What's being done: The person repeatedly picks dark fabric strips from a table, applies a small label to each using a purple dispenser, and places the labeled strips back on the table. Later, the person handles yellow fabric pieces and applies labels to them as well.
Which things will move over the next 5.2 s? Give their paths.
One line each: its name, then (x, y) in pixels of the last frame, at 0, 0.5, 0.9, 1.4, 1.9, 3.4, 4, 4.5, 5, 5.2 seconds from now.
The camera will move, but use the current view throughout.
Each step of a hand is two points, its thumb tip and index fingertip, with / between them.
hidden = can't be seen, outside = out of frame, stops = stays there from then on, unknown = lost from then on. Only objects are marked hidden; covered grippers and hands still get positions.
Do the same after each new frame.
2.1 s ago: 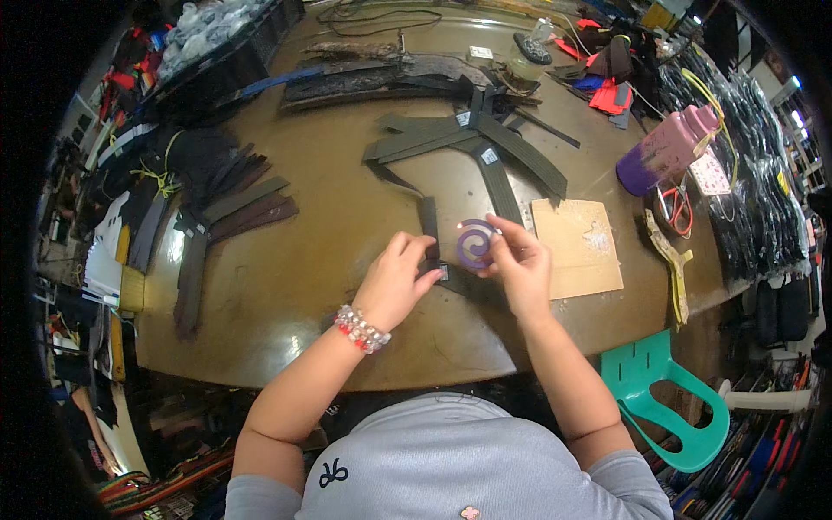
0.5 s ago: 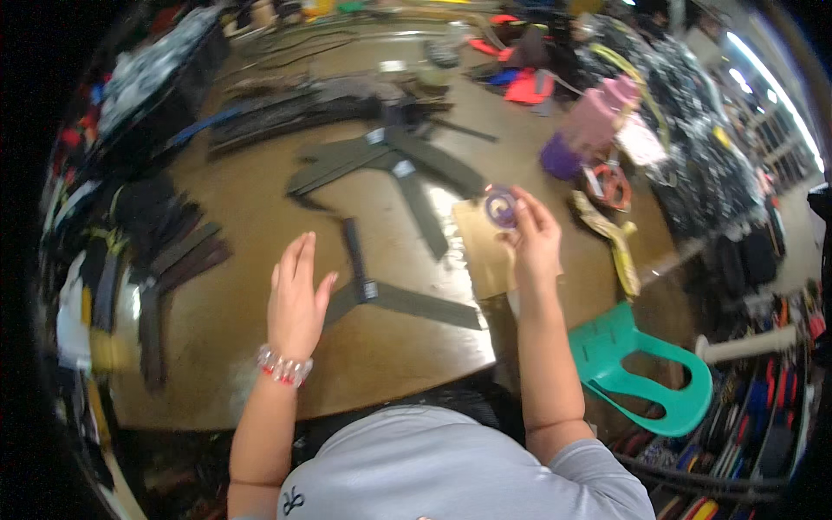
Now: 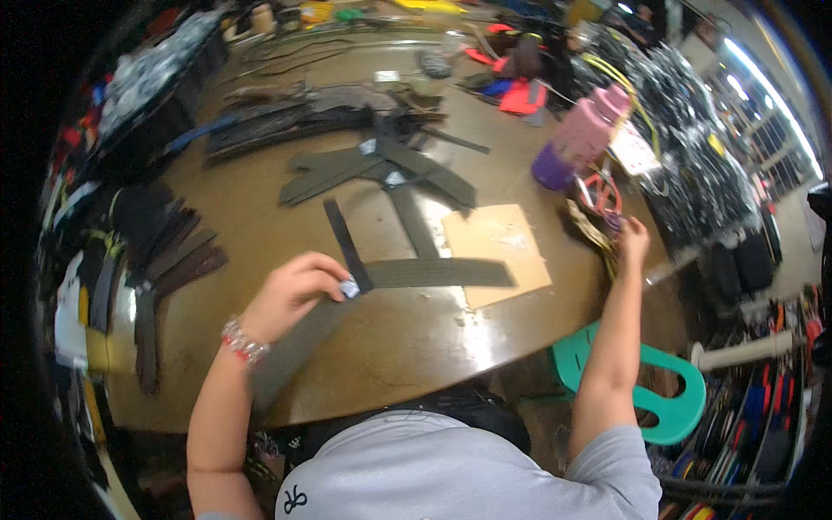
purple spiral coil: (615, 222) (391, 271) (398, 271) (393, 273) (372, 297) (365, 256) (631, 203) (595, 218) (362, 267) (375, 275)
olive green Y-shaped strap: (360, 279) (366, 293) (374, 302) (373, 303) (359, 300) (347, 229) (358, 165) stops
olive green Y-shaped strap: (146, 281) (146, 281) (146, 281) (146, 281) (146, 281) (146, 281) (159, 263) (340, 299) (348, 300) (346, 304)
left hand: (331, 299)/(336, 298) (361, 292)/(351, 282) (362, 291)/(353, 288) (358, 290)/(351, 288) (344, 275)/(339, 279) (260, 272)/(252, 272) (162, 271)/(151, 260) (323, 318)/(317, 290) (339, 283)/(334, 282) (318, 276)/(317, 271)
right hand: (624, 216)/(628, 215) (409, 251)/(402, 251) (412, 256)/(409, 249) (406, 261)/(399, 253) (384, 282)/(380, 274) (371, 245)/(375, 239) (621, 199)/(619, 199) (607, 212)/(613, 214) (383, 258)/(379, 247) (386, 261)/(381, 252)

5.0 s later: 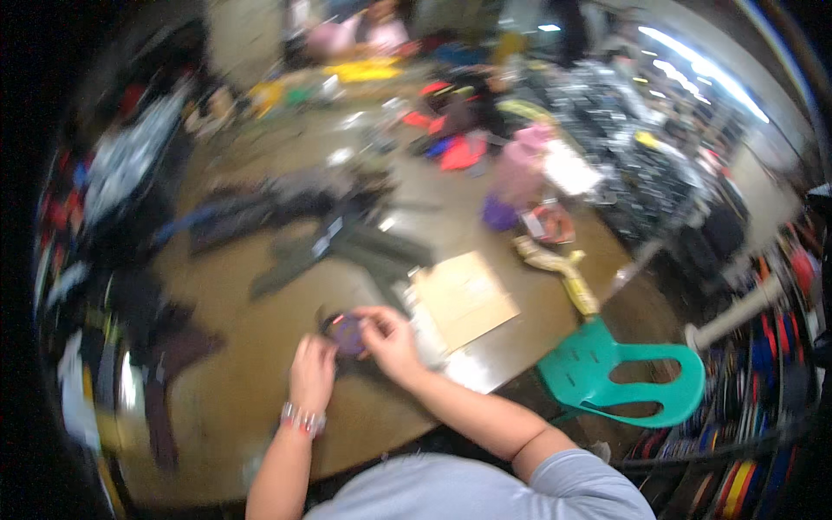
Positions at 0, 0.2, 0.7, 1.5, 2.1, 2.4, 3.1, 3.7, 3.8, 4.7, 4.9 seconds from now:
purple spiral coil: (347, 334) (360, 339) (355, 349) (358, 339) (355, 381) (353, 387) (550, 230) (529, 223) (436, 254) (377, 328) (375, 331)
olive green Y-shaped strap: (341, 364) (339, 367) (339, 367) (339, 367) (339, 372) (339, 371) (354, 371) (347, 351) (343, 360) (353, 357) (356, 357)
left hand: (329, 352)/(325, 351) (310, 347)/(308, 344) (303, 349)/(299, 346) (297, 360)/(293, 349) (334, 385)/(330, 380) (332, 385)/(329, 381) (360, 394)/(358, 371) (310, 370)/(320, 366) (310, 375)/(327, 373) (344, 362)/(343, 341) (352, 352)/(345, 340)
right hand: (364, 323)/(359, 314) (367, 325)/(361, 318) (362, 336)/(356, 324) (361, 325)/(353, 322) (362, 367)/(354, 358) (358, 373)/(351, 363) (551, 237)/(546, 227) (537, 234)/(543, 229) (458, 260)/(464, 247) (386, 315)/(381, 310) (384, 316)/(378, 313)

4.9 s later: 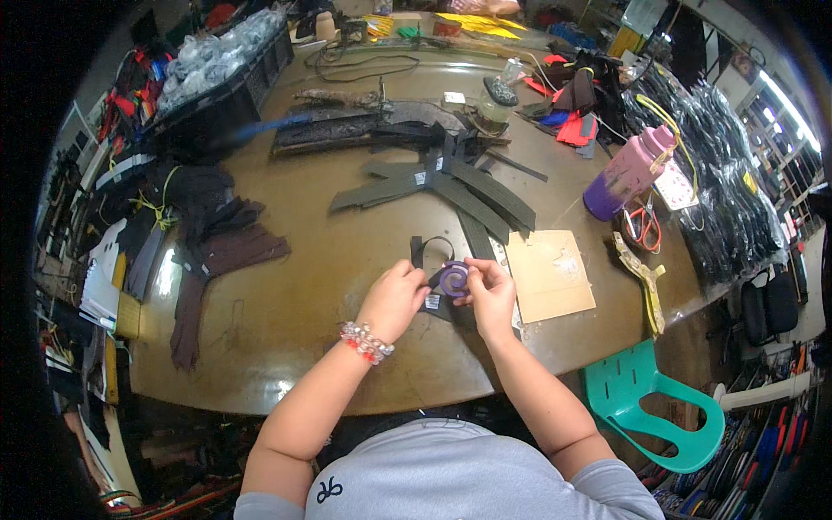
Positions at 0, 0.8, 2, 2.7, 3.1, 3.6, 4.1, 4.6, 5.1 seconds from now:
purple spiral coil: (454, 279) (439, 292) (434, 294) (448, 304) (438, 317) (449, 302) (466, 280) (444, 321) (546, 197)
olive green Y-shaped strap: (426, 300) (423, 299) (421, 300) (427, 297) (426, 297) (424, 298) (424, 298) (426, 292) (445, 165)
left hand: (424, 293)/(420, 280) (416, 281)/(412, 281) (413, 271)/(407, 272) (418, 302)/(416, 298) (417, 299)/(415, 295) (414, 300)/(412, 301) (417, 259)/(411, 257) (408, 297)/(389, 286) (200, 293)/(187, 265)
right hand: (469, 267)/(463, 262) (451, 280)/(447, 272) (445, 282)/(442, 275) (459, 290)/(454, 284) (449, 303)/(445, 295) (460, 289)/(453, 283) (483, 269)/(474, 263) (452, 300)/(452, 294) (563, 186)/(564, 182)

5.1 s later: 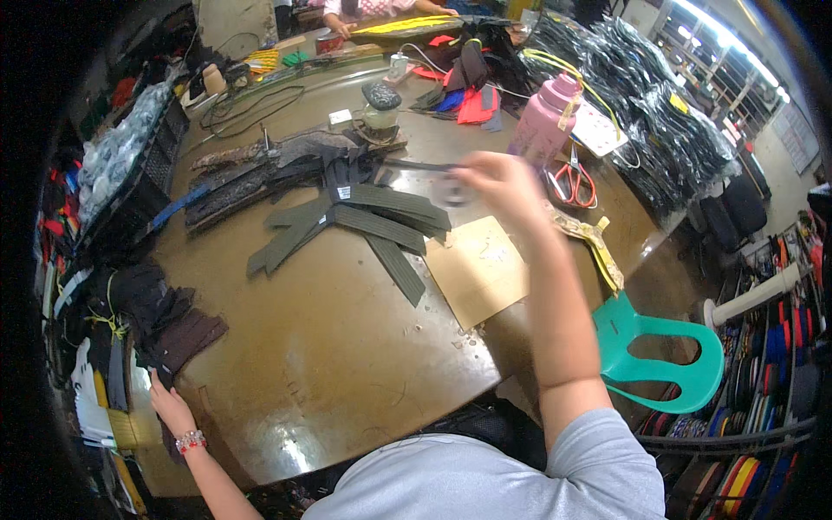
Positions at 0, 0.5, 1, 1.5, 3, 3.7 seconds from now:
purple spiral coil: (451, 192) (589, 198) (359, 325) (373, 322) (366, 349) (465, 269)
brown Y-shaped strap: (166, 370) (172, 352) (342, 346) (345, 345) (343, 351) (347, 343)
left hand: (172, 387)/(151, 366) (188, 361)/(173, 345) (341, 356)/(331, 333) (340, 331)/(333, 331) (342, 360)/(336, 355) (350, 353)/(348, 337)
right hand: (465, 175)/(467, 170) (597, 198)/(606, 198) (374, 304)/(366, 294) (388, 306)/(374, 286) (374, 335)/(364, 325) (476, 250)/(467, 244)

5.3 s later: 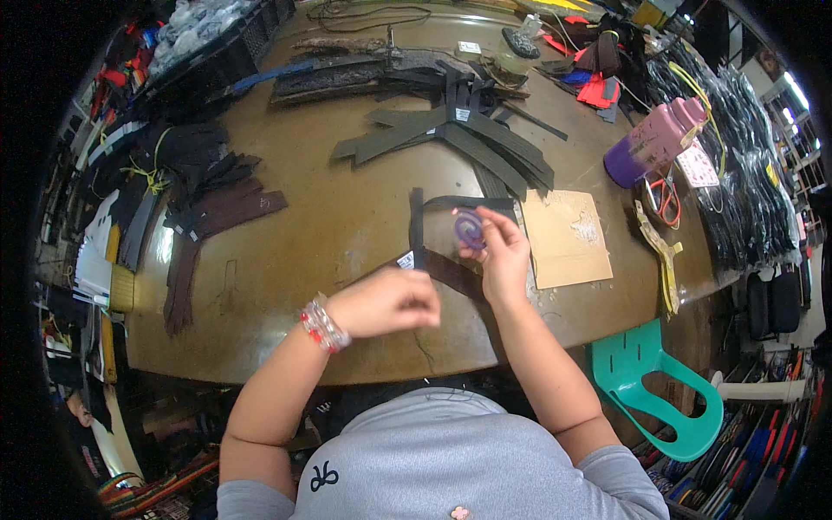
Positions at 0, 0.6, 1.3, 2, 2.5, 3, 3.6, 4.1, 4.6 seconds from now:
purple spiral coil: (471, 229) (436, 285) (595, 253) (682, 235) (583, 216) (445, 274) (442, 275) (461, 268) (438, 299)
brown Y-shaped strap: (416, 259) (424, 262) (451, 117) stops
brown Y-shaped strap: (194, 234) (194, 234) (192, 225) (412, 274) (429, 273) (428, 271) (428, 272) (431, 274) (429, 278)
left hand: (429, 296)/(426, 287) (416, 264)/(411, 259) (210, 232)/(200, 208) (399, 289)/(404, 274) (421, 280)/(418, 260) (416, 255)/(410, 254) (421, 263)/(416, 260) (422, 298)/(420, 284) (414, 290)/(410, 283)
right hand: (482, 222)/(473, 213) (453, 271)/(451, 260) (482, 121)/(483, 118) (695, 226)/(694, 223) (605, 213)/(601, 202) (455, 263)/(455, 255) (457, 261)/(455, 254) (471, 252)/(465, 250) (450, 282)/(448, 273)

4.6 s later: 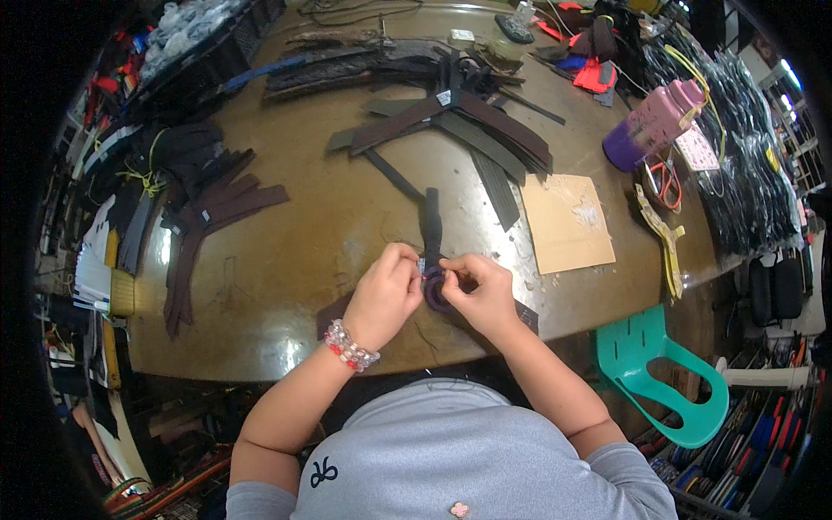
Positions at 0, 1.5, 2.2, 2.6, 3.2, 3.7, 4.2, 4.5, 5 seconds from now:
purple spiral coil: (438, 287) (484, 262) (438, 257) (444, 251) (445, 272) (458, 253) (448, 261) (442, 265) (441, 261)
left hand: (414, 279)/(410, 272) (430, 267)/(421, 237) (409, 235)/(405, 238) (405, 244)/(403, 249) (411, 262)/(407, 259) (415, 274)/(413, 264) (411, 266)/(405, 263) (392, 242)/(389, 241) (416, 258)/(410, 253)
right hand: (450, 269)/(448, 260) (506, 255)/(504, 218) (451, 245)/(446, 235) (461, 234)/(452, 226) (457, 255)/(451, 246) (471, 241)/(464, 230) (461, 248)/(455, 236) stops

